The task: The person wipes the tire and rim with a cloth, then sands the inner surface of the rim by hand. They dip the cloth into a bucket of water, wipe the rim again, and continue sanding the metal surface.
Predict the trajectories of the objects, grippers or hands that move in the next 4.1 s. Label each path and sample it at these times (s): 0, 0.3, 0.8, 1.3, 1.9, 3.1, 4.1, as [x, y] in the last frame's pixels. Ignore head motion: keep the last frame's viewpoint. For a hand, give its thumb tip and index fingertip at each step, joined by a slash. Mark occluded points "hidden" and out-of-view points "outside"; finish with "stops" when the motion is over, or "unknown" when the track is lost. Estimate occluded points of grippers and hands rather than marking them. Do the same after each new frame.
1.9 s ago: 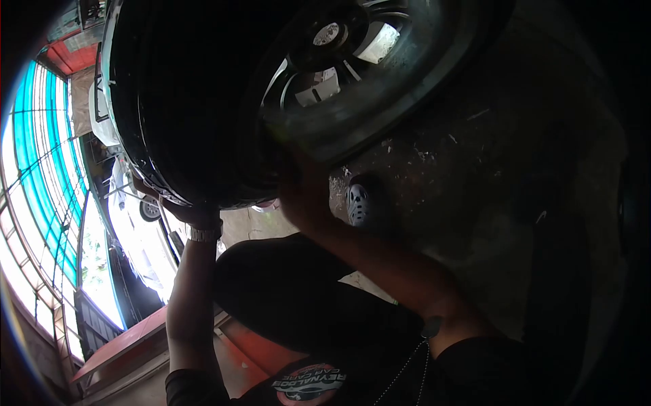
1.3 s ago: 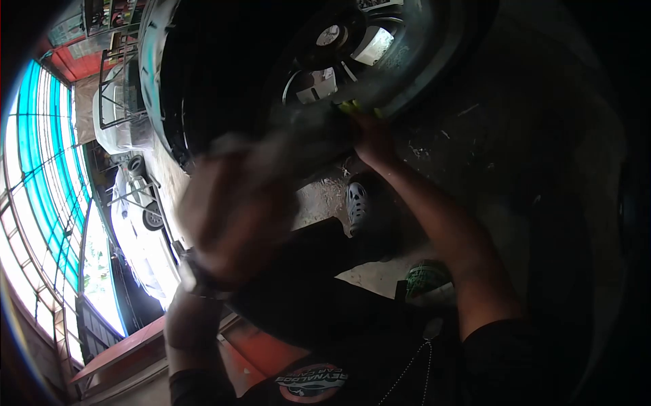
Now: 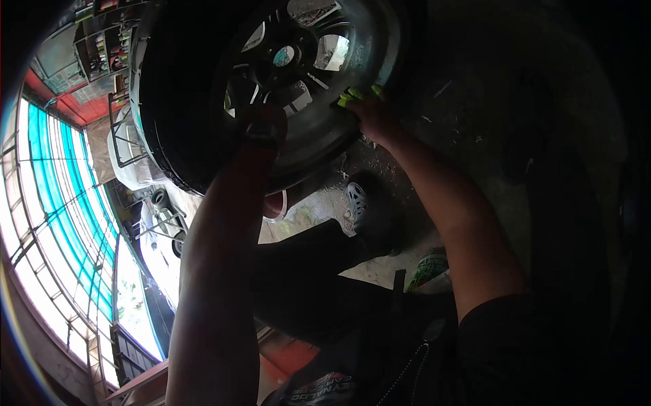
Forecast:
car wheel with black tire and alloy rim: [270, 71] [267, 80] [266, 80] [247, 81] [238, 90] [233, 103] [227, 115]
white cloth: hidden hidden [145, 178] [151, 181] [158, 185] stops
dark piece of sandpaper: [348, 99] [342, 102] [258, 134] [255, 138] [263, 144] [273, 150] [301, 151]
left hand: [273, 128]/[270, 123] [313, 144]/[316, 128] [150, 169]/[139, 163] [157, 171]/[147, 169] [162, 179]/[153, 176] [169, 178]/[155, 176] [162, 179]/[153, 176]
right hand: [360, 116]/[345, 106] [358, 115]/[341, 102] [277, 144]/[267, 123] [260, 157]/[247, 132] [271, 164]/[259, 136] [277, 158]/[273, 153] [304, 172]/[302, 160]

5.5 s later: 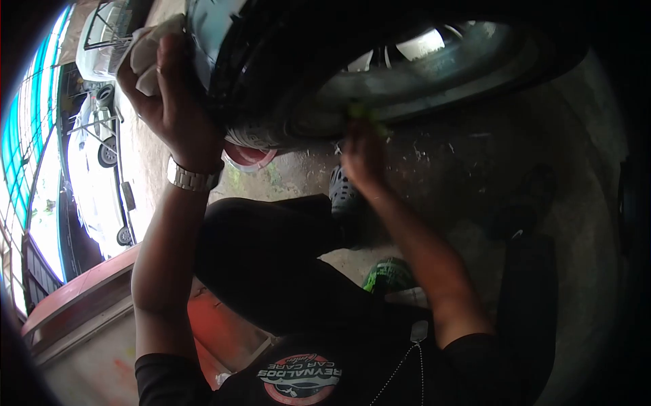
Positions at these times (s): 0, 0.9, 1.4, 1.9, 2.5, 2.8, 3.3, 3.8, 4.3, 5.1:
car wheel with black tire and alloy rim: [356, 46] [361, 65] [358, 64] [356, 63] [351, 61] [358, 53] [357, 61] [336, 80] [331, 87] [419, 26]
white cloth: [148, 59] [147, 49] [147, 50] [149, 58] [147, 65] [147, 55] [149, 57] [143, 86] [197, 83] [293, 92]
dark piece of sandpaper: [355, 110] [322, 111] [364, 115] [339, 118] [333, 120] [329, 119] [358, 119] [358, 119] [379, 114] [423, 100]
left hand: [166, 50]/[144, 40] [211, 55]/[152, 27] [189, 44]/[144, 24] [195, 58]/[159, 33] [169, 58]/[142, 48] [165, 54]/[142, 41] [193, 64]/[167, 39] [163, 29]/[161, 14] [165, 10]/[158, 5] [390, 175]/[390, 168]
right hand: [340, 130]/[340, 125] [330, 134]/[328, 123] [344, 130]/[343, 126] [342, 143]/[341, 133] [343, 142]/[341, 131] [339, 150]/[339, 136] [359, 145]/[357, 134] [356, 140]/[354, 129] [371, 134]/[367, 122] [431, 126]/[431, 101]

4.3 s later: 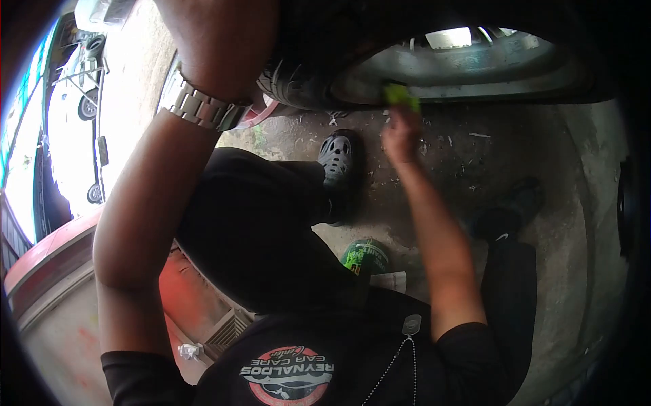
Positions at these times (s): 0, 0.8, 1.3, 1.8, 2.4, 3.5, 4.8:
car wheel with black tire and alloy rim: [412, 36] [452, 20] [425, 29] [424, 27] [410, 29] outside [473, 13]
white cloth: outside [374, 25] [371, 119] [293, 92] [240, 79] [381, 9] outside
dark piece of sandpaper: [395, 90] [439, 89] [461, 90] [463, 91] [460, 87] [466, 94] [372, 34]
right hand: [382, 108]/[380, 96] [440, 115]/[446, 91] [446, 110]/[452, 93] [446, 108]/[453, 93] [444, 105]/[451, 90] [450, 108]/[458, 93] [360, 73]/[371, 47]

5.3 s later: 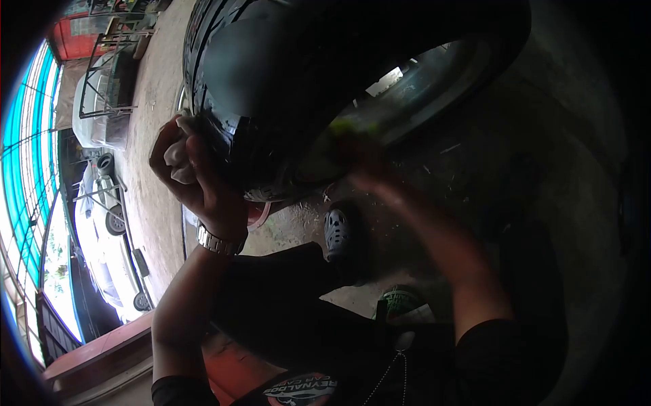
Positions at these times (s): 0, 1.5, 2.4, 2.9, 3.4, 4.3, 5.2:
car wheel with black tire and alloy rim: [331, 76] [310, 93] [303, 89] [295, 89] [296, 92] [301, 93] [309, 101]
white cloth: [179, 158] [166, 149] [168, 153] [170, 151] [168, 145] [168, 147] [168, 155]
dark piece of sandpaper: [344, 128] [344, 143] [385, 120] [371, 138] [356, 143] hidden [356, 138]
left hand: [191, 135]/[172, 124] [171, 132]/[167, 119] [175, 139]/[167, 126] [175, 136]/[168, 123] [176, 130]/[168, 118] [176, 132]/[167, 119] [176, 139]/[164, 124]
right hand: [345, 149]/[343, 134] [357, 155]/[347, 145] [389, 127]/[391, 119] [375, 144]/[375, 130] [340, 143]/[340, 137] [348, 153]/[349, 147] [358, 152]/[352, 133]

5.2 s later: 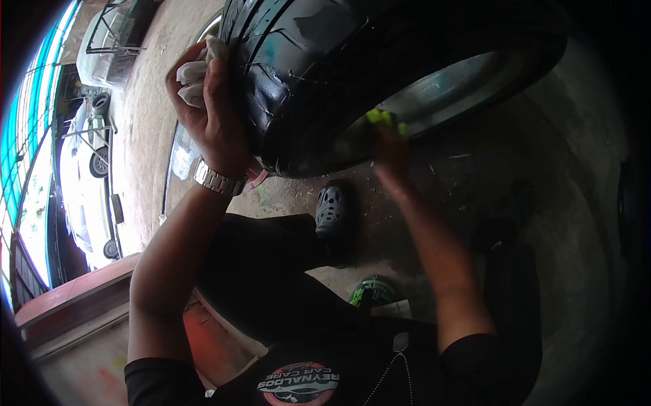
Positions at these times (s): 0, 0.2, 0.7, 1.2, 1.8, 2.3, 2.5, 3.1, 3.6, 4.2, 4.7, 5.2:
car wheel with black tire and alloy rim: [371, 66] [367, 69] [361, 78] [367, 63] [381, 60] [385, 60] [383, 61] [384, 66] [388, 67] [409, 47] [414, 24] [411, 22]
white cloth: [194, 79] [195, 78] [190, 82] [188, 75] [192, 70] [190, 72] [190, 76] [189, 72] [191, 70] [189, 70] [195, 66] [196, 67]
dark piece of sandpaper: [378, 121] [382, 116] [406, 109] [345, 124] [399, 125] [338, 137] [379, 140] [375, 141] [358, 140] [395, 135] [345, 129] [398, 121]
left hand: [212, 62]/[199, 46] [213, 61]/[200, 44] [209, 73]/[198, 60] [207, 72]/[194, 56] [211, 53]/[198, 40] [207, 58]/[195, 45] [207, 59]/[201, 46] [207, 57]/[201, 48] [209, 53]/[196, 40] stops
right hand: [377, 134]/[375, 114] [381, 133]/[376, 110] [391, 132]/[391, 110] [352, 135]/[355, 113] [381, 151]/[381, 125] [350, 175]/[346, 146] [364, 165]/[365, 142] [367, 166]/[364, 142] [367, 167]/[365, 141] [380, 160]/[379, 133] [352, 150]/[352, 129] [394, 151]/[391, 121]

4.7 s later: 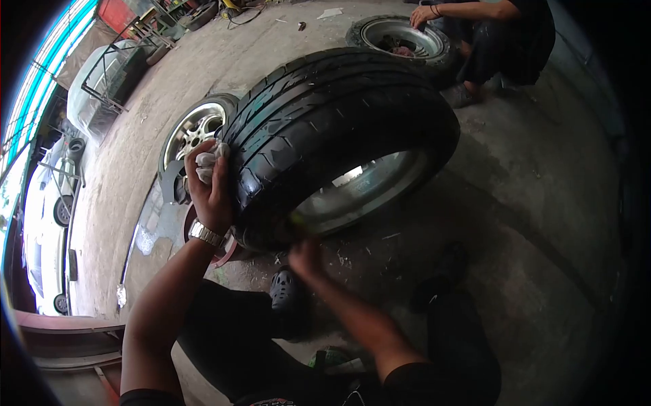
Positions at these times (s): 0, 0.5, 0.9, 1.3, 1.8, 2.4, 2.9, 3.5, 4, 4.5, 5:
car wheel with black tire and alloy rim: [338, 147] [336, 147] [335, 146] [337, 147] [337, 148] [331, 161] [330, 168] [296, 164] [300, 143] [312, 125] [272, 156]
white cloth: [207, 162] [208, 164] [208, 163] [208, 164] [207, 165] [204, 166] [206, 166] [216, 138] [247, 64] [238, 89] [212, 178]
dark piece of sandpaper: [295, 220] [335, 213] [333, 210] [303, 218] [316, 218] [280, 229] [290, 221] [395, 179] [385, 56] [377, 10] [254, 70]
left hand: [219, 157]/[212, 143] [218, 158]/[213, 144] [219, 157]/[214, 143] [218, 158]/[213, 143] [218, 158]/[214, 144] [218, 161]/[211, 148] [219, 159]/[212, 147] [231, 138]/[216, 123] [254, 58]/[261, 63] [247, 77]/[255, 84] [209, 148]/[225, 147]
right hand: [300, 236]/[300, 220] [333, 236]/[329, 213] [327, 223]/[333, 205] [299, 232]/[301, 216] [307, 229]/[308, 217] [280, 241]/[285, 226] [295, 236]/[295, 226] [396, 194]/[399, 194] [376, 65]/[398, 63] [375, 9]/[387, 16] [251, 57]/[255, 63]

